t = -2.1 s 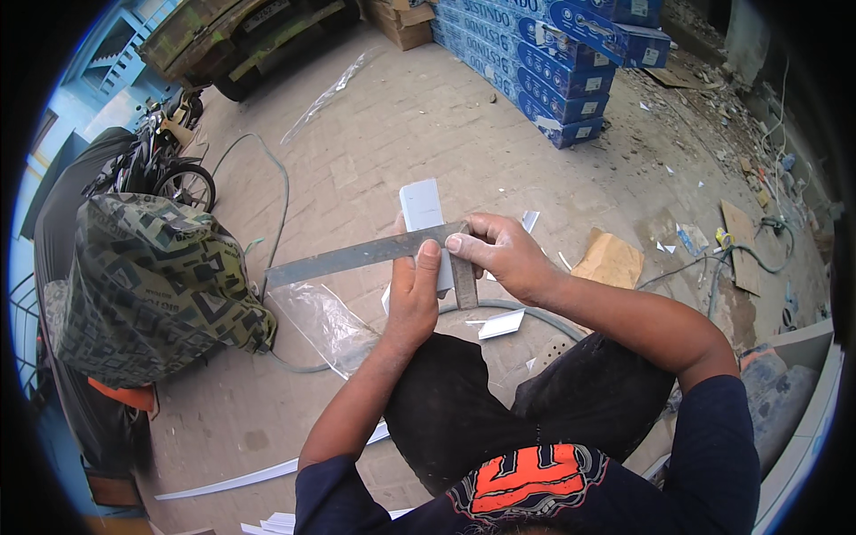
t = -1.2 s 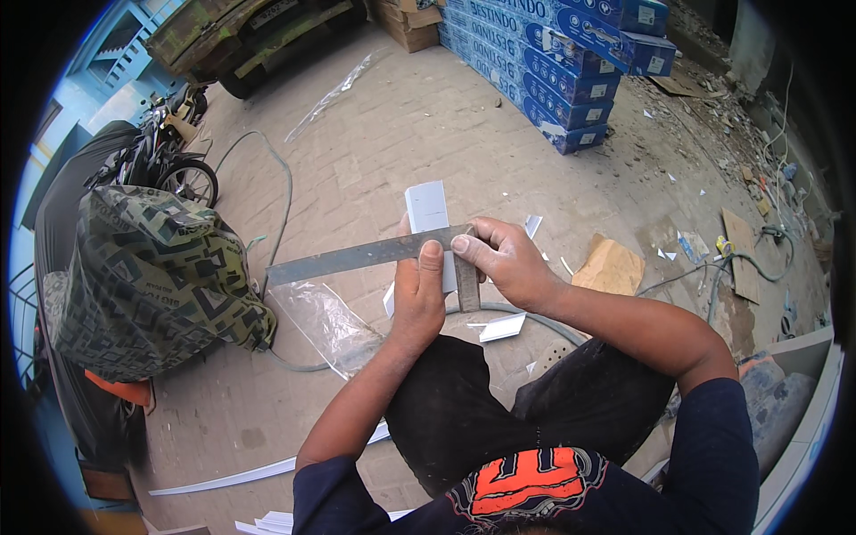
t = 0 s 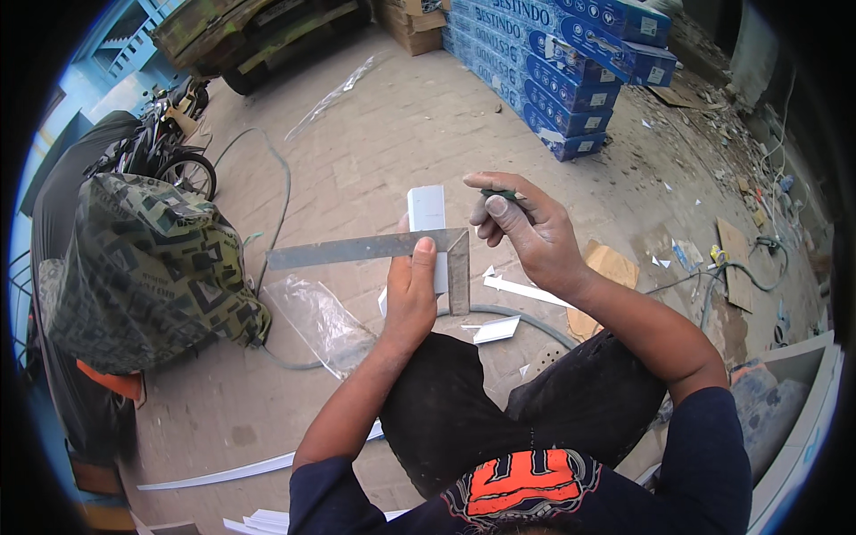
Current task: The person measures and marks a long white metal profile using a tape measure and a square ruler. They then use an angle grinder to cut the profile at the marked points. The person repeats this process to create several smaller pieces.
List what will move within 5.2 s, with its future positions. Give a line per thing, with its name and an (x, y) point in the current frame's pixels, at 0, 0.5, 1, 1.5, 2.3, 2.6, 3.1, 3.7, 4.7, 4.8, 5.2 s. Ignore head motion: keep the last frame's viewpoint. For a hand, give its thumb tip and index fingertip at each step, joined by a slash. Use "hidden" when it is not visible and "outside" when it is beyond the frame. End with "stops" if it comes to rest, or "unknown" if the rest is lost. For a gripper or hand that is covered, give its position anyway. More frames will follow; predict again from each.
short white profile piece: (428, 221) (397, 217) (398, 219) (412, 218) (433, 224) (434, 224) (437, 225) (445, 258) (443, 264) stops
metal try square ruler: (397, 245) (375, 247) (378, 248) (386, 246) (403, 250) (401, 250) (402, 248) (403, 227) (397, 238) stops
short green pencil: (504, 194) (480, 225) (479, 229) (485, 207) (468, 223) (476, 219) (498, 202) hidden hidden hidden (488, 196)
left hand: (426, 240)/(419, 219) (399, 238)/(395, 219) (407, 238)/(412, 229) (418, 238)/(420, 226) (442, 243)/(441, 226) (441, 242)/(440, 224) (440, 245)/(434, 224) (434, 238)/(414, 209) (426, 234)/(423, 218) (425, 234)/(421, 218) (429, 237)/(430, 221)
right hand: (491, 200)/(471, 183) (471, 227)/(453, 222) (472, 233)/(452, 225) (477, 211)/(459, 201) (458, 236)/(454, 222) (466, 230)/(462, 218) (485, 216)/(478, 208) (462, 231)/(455, 236) (454, 239)/(450, 245) (454, 240)/(449, 244) (478, 203)/(462, 190)

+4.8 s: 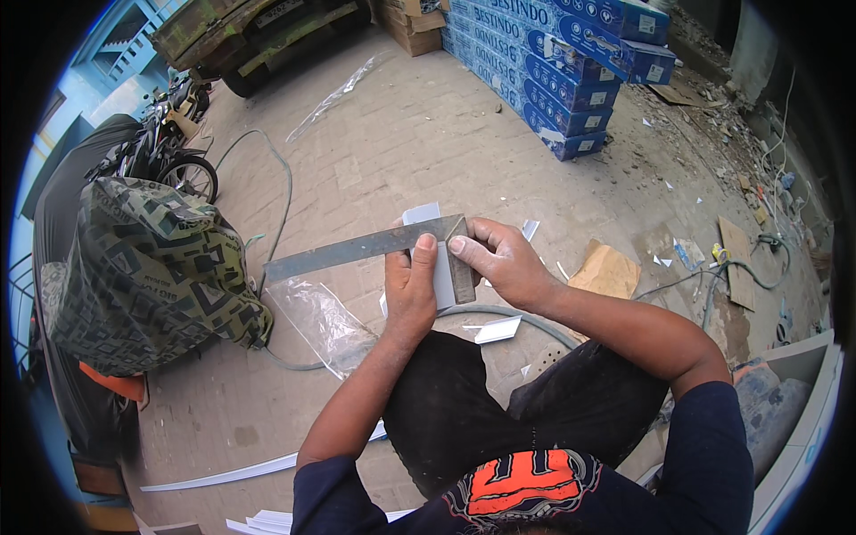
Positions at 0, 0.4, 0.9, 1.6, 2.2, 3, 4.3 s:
short white profile piece: (443, 265) (445, 265) (448, 269) (449, 270) (447, 301) (437, 259) (435, 264)
metal try square ruler: (397, 239) (400, 240) (402, 244) (402, 243) (456, 249) (541, 151) (518, 168)
short green pencil: hidden (488, 196) (481, 210) (497, 197) (474, 232) hidden hidden
left hand: (425, 235)/(421, 218) (430, 237)/(430, 222) (436, 239)/(434, 221) (437, 240)/(436, 224) (462, 256)/(472, 258) (457, 269)/(457, 241) (449, 273)/(454, 236)
right hand: (454, 241)/(449, 245) (477, 204)/(461, 190) (469, 219)/(463, 211) (480, 208)/(466, 201) (486, 255)/(468, 251) (547, 161)/(543, 160) (537, 171)/(529, 172)

